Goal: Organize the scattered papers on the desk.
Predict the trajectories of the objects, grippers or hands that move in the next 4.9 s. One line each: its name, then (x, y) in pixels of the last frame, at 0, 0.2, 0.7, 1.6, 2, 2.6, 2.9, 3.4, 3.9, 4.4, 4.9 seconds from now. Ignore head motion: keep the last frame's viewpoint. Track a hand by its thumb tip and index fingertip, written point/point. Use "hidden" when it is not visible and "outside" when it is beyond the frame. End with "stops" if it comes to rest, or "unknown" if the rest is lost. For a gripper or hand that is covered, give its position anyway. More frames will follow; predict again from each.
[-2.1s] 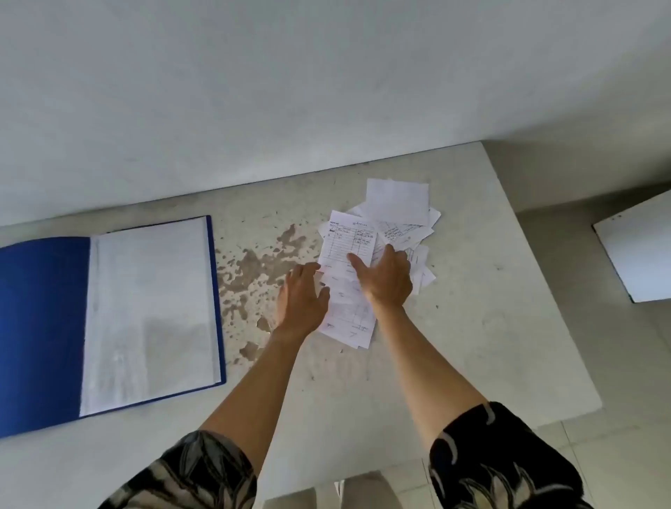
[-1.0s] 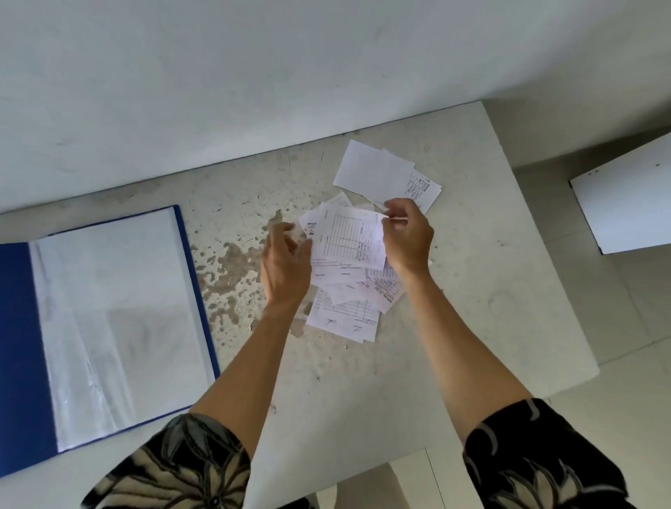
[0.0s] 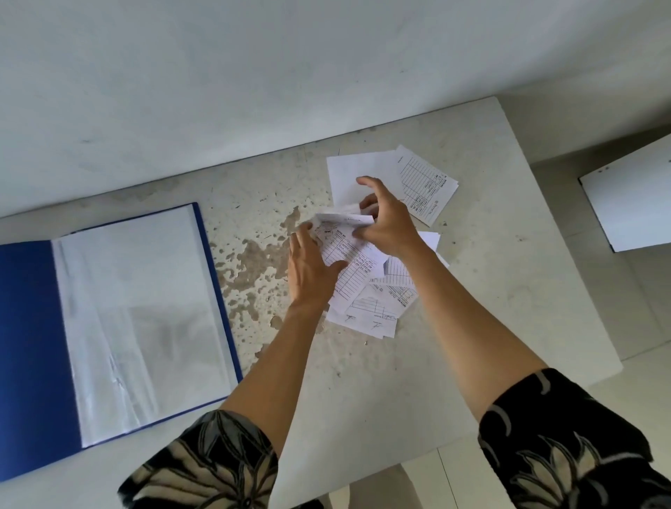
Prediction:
stack of white paper receipts: (344, 250) (341, 236) (311, 245) (302, 258) (287, 280) (297, 279) (295, 276) (314, 276) (311, 269) (300, 270) (288, 269)
left hand: (348, 263)/(308, 230) (340, 248)/(310, 223) (286, 238)/(276, 226) (289, 266)/(281, 246) (276, 282)/(262, 253) (288, 282)/(276, 254) (285, 277)/(281, 261) (304, 272)/(312, 268) (303, 270)/(295, 257) (294, 272)/(285, 256) (280, 275)/(274, 258)
right hand: (356, 235)/(361, 183) (355, 237)/(360, 190) (351, 226)/(347, 217) (314, 252)/(314, 236) (360, 260)/(366, 231) (378, 272)/(388, 251) (396, 252)/(396, 245) (378, 250)/(383, 236) (357, 248)/(360, 237) (366, 236)/(370, 227) (418, 214)/(423, 212)

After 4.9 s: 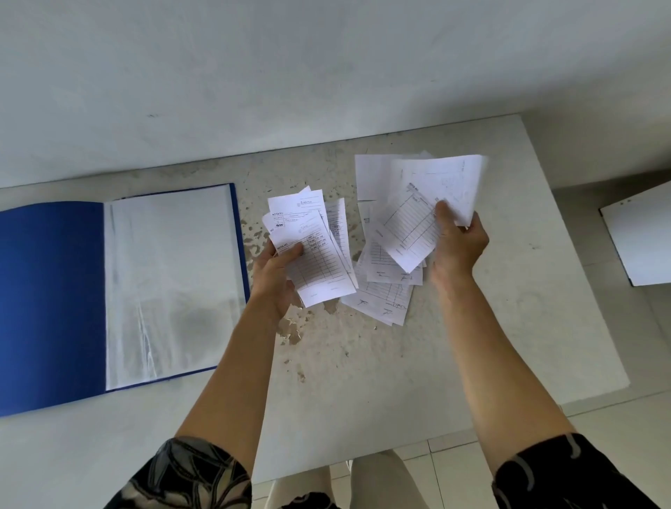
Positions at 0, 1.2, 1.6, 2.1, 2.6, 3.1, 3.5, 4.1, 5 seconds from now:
stack of white paper receipts: (310, 248) (317, 248) (332, 253) (308, 243) (317, 250) (339, 253) (296, 245) (263, 255) (318, 258)
pair of white printed receipts: (380, 301) (380, 301) (380, 301) (380, 301) (380, 301) (380, 301) (380, 301) (355, 288) (336, 259)
left hand: (304, 252)/(299, 237) (308, 253)/(312, 237) (316, 250)/(323, 242) (296, 243)/(294, 228) (307, 254)/(306, 237) (328, 251)/(331, 240) (288, 254)/(282, 235) (256, 264)/(254, 244) (305, 253)/(312, 245)
right hand: (437, 207)/(441, 206) (381, 214)/(383, 209) (354, 212)/(332, 231) (388, 249)/(420, 243) (401, 255)/(409, 248) (372, 252)/(361, 252) (397, 244)/(410, 253) (339, 282)/(402, 263) (342, 251)/(344, 233)

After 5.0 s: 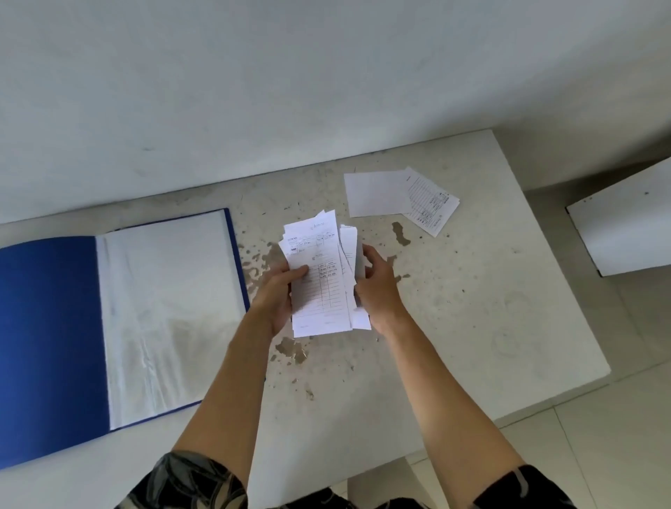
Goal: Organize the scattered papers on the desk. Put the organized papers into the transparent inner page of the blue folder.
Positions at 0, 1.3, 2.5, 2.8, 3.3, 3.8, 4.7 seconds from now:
stack of white paper receipts: (321, 276) (367, 254) (372, 256) (351, 257) (344, 257) (360, 255) (312, 234)
white receipt with blank back: (377, 193) (377, 193) (377, 193) (372, 194) (380, 197) (367, 267) hidden
white handwritten receipt: (428, 203) (425, 203) (373, 261) hidden hidden hidden hidden
left hand: (308, 272)/(313, 263) (359, 255)/(344, 241) (363, 261)/(351, 248) (338, 266)/(314, 243) (326, 261)/(333, 248) (346, 258)/(338, 246) (313, 237)/(299, 228)
right hand: (344, 269)/(345, 251) (439, 202)/(449, 194) (386, 208)/(383, 198) (394, 214)/(396, 195) (404, 195)/(397, 198) (367, 208)/(369, 211) (324, 236)/(325, 213)

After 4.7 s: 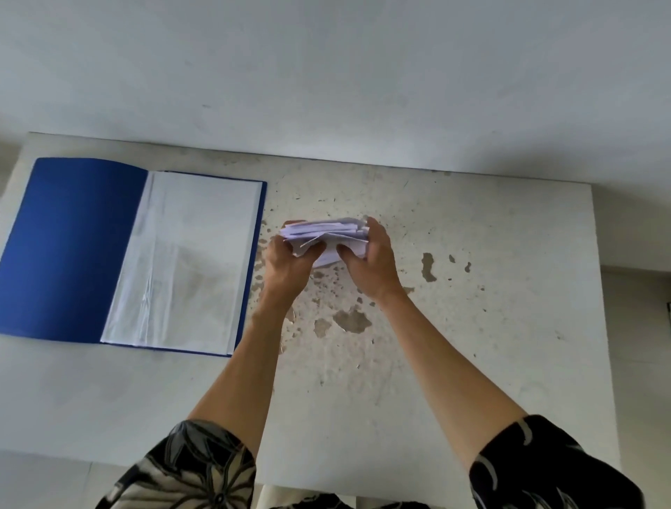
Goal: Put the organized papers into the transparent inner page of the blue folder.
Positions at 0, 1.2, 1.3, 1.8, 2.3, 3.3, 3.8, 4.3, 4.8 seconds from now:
stack of white paper receipts: (326, 237) (313, 222) (307, 230) (315, 234) (315, 224) (294, 214) (176, 226) (114, 223) (120, 216)
left hand: (324, 242)/(315, 227) (301, 240)/(300, 239) (302, 241)/(303, 237) (304, 242)/(303, 232) (307, 237)/(293, 218) (278, 226)/(283, 216) (157, 209)/(184, 209) (115, 193)/(139, 201) (121, 207)/(143, 207)
right hand: (338, 244)/(349, 220) (334, 227)/(354, 179) (324, 223)/(327, 168) (333, 235)/(332, 203) (332, 240)/(336, 220) (311, 221)/(333, 181) (188, 221)/(202, 197) (91, 268)/(119, 158) (107, 271)/(119, 163)

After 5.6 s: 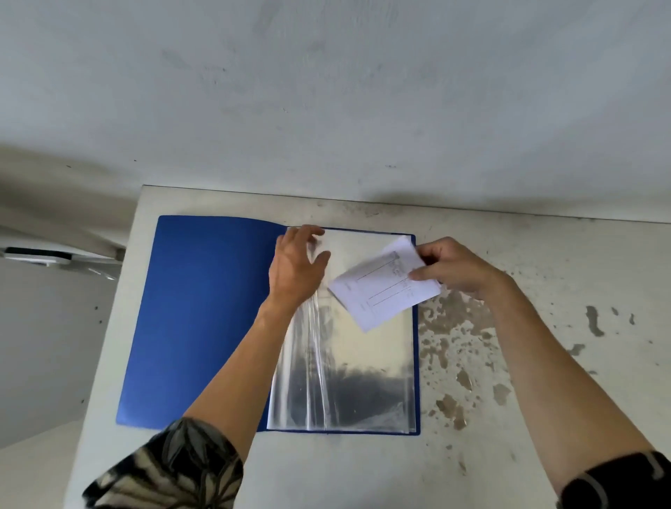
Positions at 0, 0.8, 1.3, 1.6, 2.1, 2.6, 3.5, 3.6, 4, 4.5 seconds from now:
stack of white paper receipts: (384, 283) (413, 242) (408, 243) (385, 245) (367, 252) (369, 252) (364, 249) (364, 248) (371, 247) (370, 249)
left hand: (327, 254)/(321, 232) (329, 240)/(329, 237) (331, 235)/(333, 231) (362, 245)/(358, 231) (340, 262)/(336, 248) (354, 257)/(343, 247) (347, 252)/(338, 236) (346, 251)/(340, 237) (355, 254)/(347, 244) (350, 251)/(341, 238)
right hand: (414, 275)/(404, 262) (441, 248)/(437, 229) (435, 248)/(432, 228) (410, 256)/(407, 231) (393, 269)/(395, 245) (396, 262)/(395, 246) (404, 244)/(398, 245) (407, 245)/(400, 246) (408, 246)/(399, 234) (404, 249)/(403, 251)

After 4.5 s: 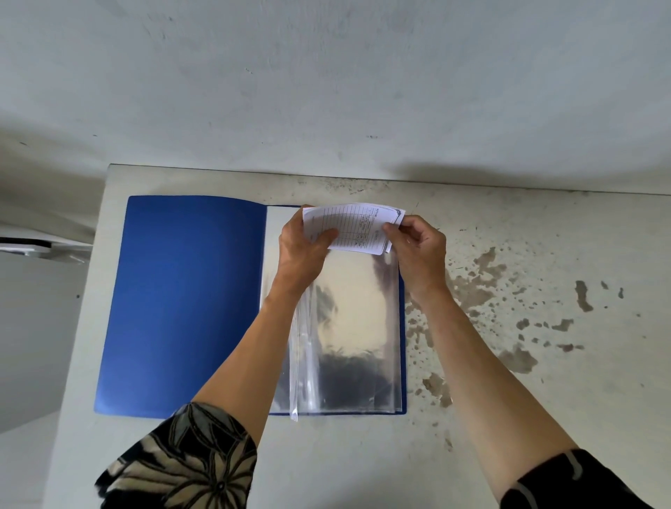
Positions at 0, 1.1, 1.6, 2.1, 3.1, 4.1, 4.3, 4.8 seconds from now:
stack of white paper receipts: (353, 228) (378, 217) (397, 189) (367, 175) (351, 211) (344, 269) (341, 276) (343, 276)
left hand: (332, 230)/(322, 217) (304, 230)/(298, 203) (302, 230)/(301, 220) (311, 235)/(301, 228) (312, 233)/(310, 229) (321, 222)/(321, 220) (320, 222)/(320, 221) (300, 227)/(296, 202)
right hand: (388, 227)/(387, 228) (409, 224)/(406, 207) (429, 199)/(430, 175) (405, 178)/(401, 160) (387, 185)/(377, 187) (355, 231)/(345, 237) (345, 233)/(336, 234) (360, 224)/(374, 211)

